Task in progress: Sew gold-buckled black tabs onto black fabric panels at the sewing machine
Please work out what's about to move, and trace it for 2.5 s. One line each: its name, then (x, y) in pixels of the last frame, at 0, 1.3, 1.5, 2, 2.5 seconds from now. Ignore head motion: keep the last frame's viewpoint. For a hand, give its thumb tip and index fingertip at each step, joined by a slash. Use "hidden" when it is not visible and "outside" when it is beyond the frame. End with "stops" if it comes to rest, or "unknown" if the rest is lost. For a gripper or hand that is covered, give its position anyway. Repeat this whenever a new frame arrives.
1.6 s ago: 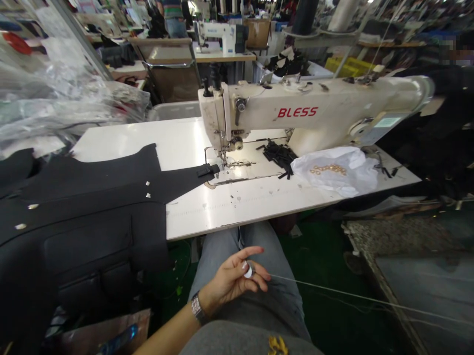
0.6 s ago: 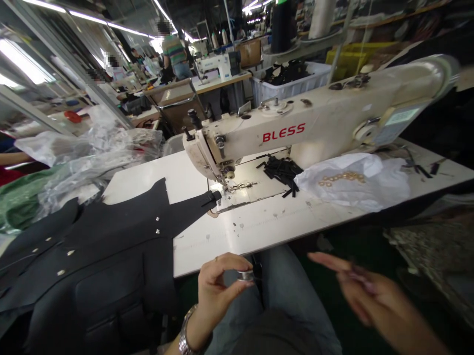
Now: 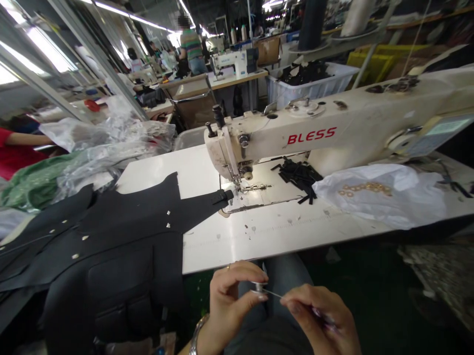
small metal bobbin with white thread: (260, 289) (259, 280) (262, 282) (259, 276) (257, 296)
purple thread snips: (324, 317) (288, 269) (303, 277) (297, 284) (283, 261)
left hand: (266, 294)/(264, 283) (255, 284)/(249, 270) (261, 291)/(257, 269) (257, 278)/(262, 264) (258, 302)/(253, 266)
right hand: (288, 299)/(282, 312) (266, 275)/(261, 276) (273, 275)/(274, 287) (273, 280)/(269, 284) (267, 262)/(271, 272)

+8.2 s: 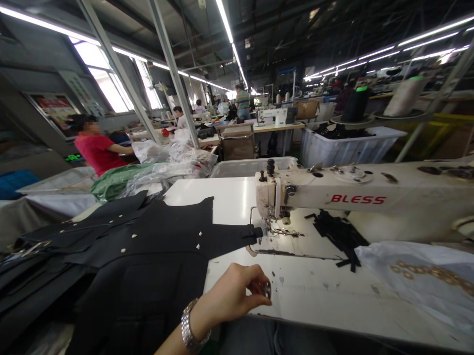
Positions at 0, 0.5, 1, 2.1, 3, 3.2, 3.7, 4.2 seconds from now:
small metal bobbin with white thread: (267, 290) (273, 318) (269, 313) hidden (266, 283) (268, 288) (252, 275) (284, 294)
purple thread snips: hidden hidden hidden (316, 322) (302, 310) (301, 311) (348, 341) outside
left hand: (272, 306)/(268, 290) (277, 338)/(276, 309) (273, 344)/(278, 308) (271, 278)/(265, 291) (270, 290)/(263, 281) (269, 295)/(265, 284) (254, 274)/(249, 275) (285, 291)/(276, 293)

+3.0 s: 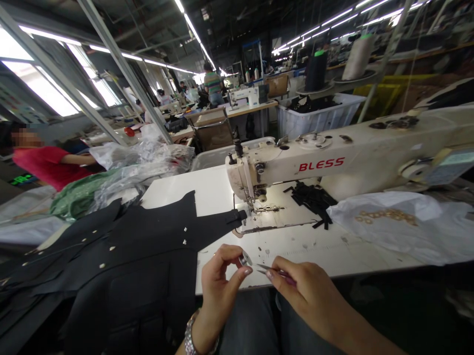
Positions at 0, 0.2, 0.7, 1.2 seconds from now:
small metal bobbin with white thread: (245, 260) (248, 264) (232, 256) (263, 265)
purple thread snips: (280, 274) (281, 275) (318, 288) (373, 308)
left hand: (249, 266)/(242, 259) (250, 269)/(245, 261) (233, 255)/(231, 257) (263, 263)/(257, 266)

